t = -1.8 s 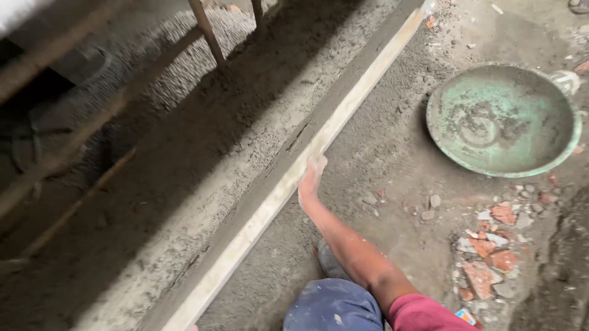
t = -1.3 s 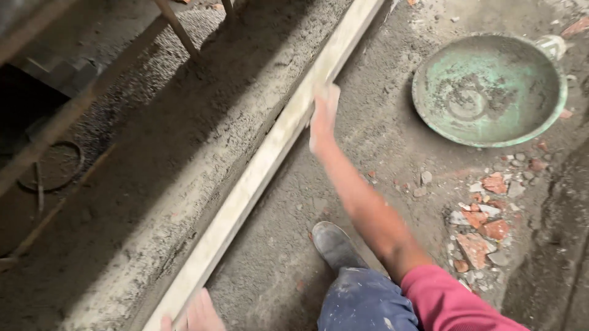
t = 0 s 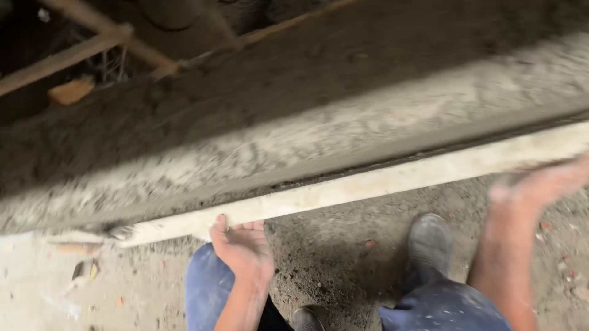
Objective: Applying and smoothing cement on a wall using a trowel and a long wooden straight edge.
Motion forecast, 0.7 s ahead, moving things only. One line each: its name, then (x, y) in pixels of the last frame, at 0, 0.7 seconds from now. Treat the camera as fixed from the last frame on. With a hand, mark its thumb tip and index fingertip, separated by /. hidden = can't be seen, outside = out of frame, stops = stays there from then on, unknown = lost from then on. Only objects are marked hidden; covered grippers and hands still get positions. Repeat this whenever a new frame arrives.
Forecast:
long pale straight edge: (423, 172) (345, 172)
left hand: (223, 217)/(230, 208) (202, 224)/(186, 217)
right hand: outside/(582, 128) (428, 110)/(411, 98)

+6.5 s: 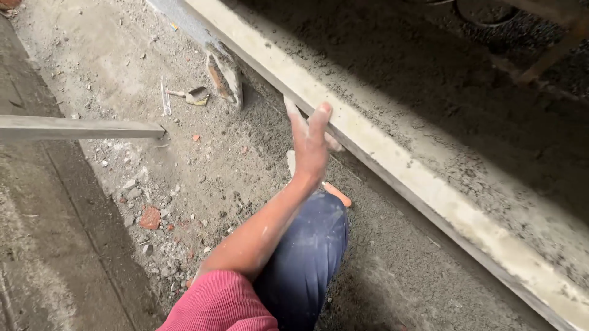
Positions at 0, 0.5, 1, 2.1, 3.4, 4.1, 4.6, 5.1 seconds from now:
long pale straight edge: (474, 223) (441, 236) (438, 233) (443, 242) (572, 318) (495, 302) (512, 314) outside
left hand: (325, 105)/(284, 90) (319, 137)/(300, 131) (329, 147)/(321, 144) (332, 146)/(317, 144) (421, 189)/(416, 192) (399, 217)/(398, 216) (433, 240)/(426, 238) (477, 243)/(471, 242)

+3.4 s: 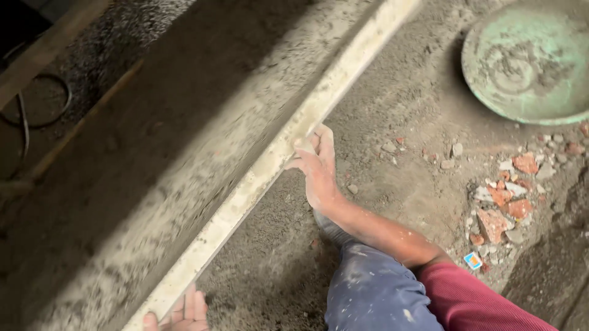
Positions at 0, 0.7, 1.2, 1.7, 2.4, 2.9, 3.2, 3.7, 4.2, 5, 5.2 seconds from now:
long pale straight edge: (258, 180) (279, 185) (286, 173) (278, 136) (288, 126) (299, 149) (301, 145) (301, 143) (295, 149) (299, 100) (290, 103)
left hand: (146, 308)/(166, 285) (210, 274)/(213, 266) (229, 242)/(233, 237) (204, 249)/(214, 233) (222, 218)/(229, 213) (249, 216)/(252, 213) (243, 219)/(247, 217) (231, 217)/(239, 218) (242, 211)/(244, 211) (218, 208)/(228, 206) (203, 220)/(212, 218)
right hand: (298, 145)/(304, 125) (304, 157)/(314, 147) (312, 144)/(318, 136) (326, 66)/(351, 50) (338, 60)/(359, 45) (327, 117)/(340, 109) (333, 110)/(348, 99) (333, 105)/(357, 89) (325, 113)/(327, 112) (360, 26)/(379, 21) (354, 36)/(367, 23)

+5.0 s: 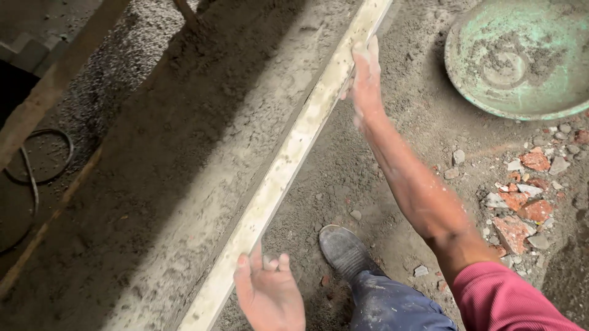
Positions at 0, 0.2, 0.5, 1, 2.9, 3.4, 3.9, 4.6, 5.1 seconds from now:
long pale straight edge: (304, 133) (295, 139) (266, 165) (250, 207) (227, 256) (239, 324) (258, 275) (283, 234) (297, 209)
left hand: (238, 261)/(247, 256) (224, 277)/(232, 271) outside/(189, 314) outside outside outside outside outside (239, 318)/(241, 308)
right hand: (357, 45)/(374, 32) (353, 57)/(362, 38) (319, 93)/(339, 70) (297, 151)/(330, 121) (294, 198)/(295, 195) unknown

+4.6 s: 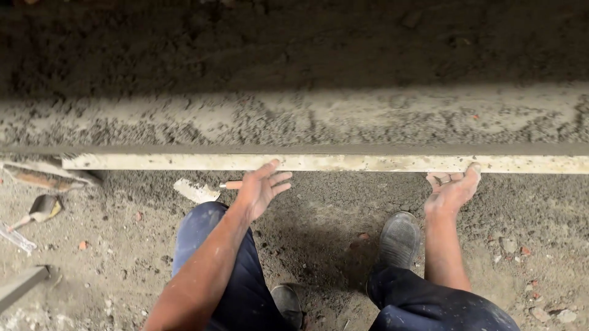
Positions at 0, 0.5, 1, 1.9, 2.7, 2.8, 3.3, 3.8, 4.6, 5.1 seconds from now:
long pale straight edge: (387, 163) (407, 166) (412, 150) (500, 152) (489, 148) (489, 146) (514, 140) (556, 140) (583, 127) (554, 107)
left hand: (274, 161)/(277, 160) (298, 167)/(297, 167) (320, 161)/(324, 161) (387, 161)/(385, 163) (365, 152)/(360, 155) (375, 152)/(369, 155) (358, 149)/(361, 153) (355, 153)/(360, 152) (357, 144)/(358, 143) unknown
right hand: (477, 166)/(471, 161) (486, 166)/(483, 168) (445, 160)/(457, 161) outside/(582, 138) outside/(584, 136) outside/(576, 140) outside outside outside outside

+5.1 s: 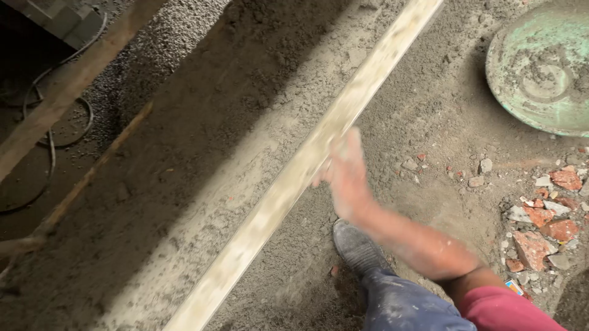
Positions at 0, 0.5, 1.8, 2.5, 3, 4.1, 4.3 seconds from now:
long pale straight edge: (294, 179) (269, 224) outside outside outside (259, 294) (256, 298)
right hand: (336, 140)/(331, 138) (304, 186)/(303, 155) (285, 257)/(295, 266) (303, 256)/(299, 262) (320, 247)/(314, 254) (286, 259)/(285, 250) (288, 257)/(283, 255)

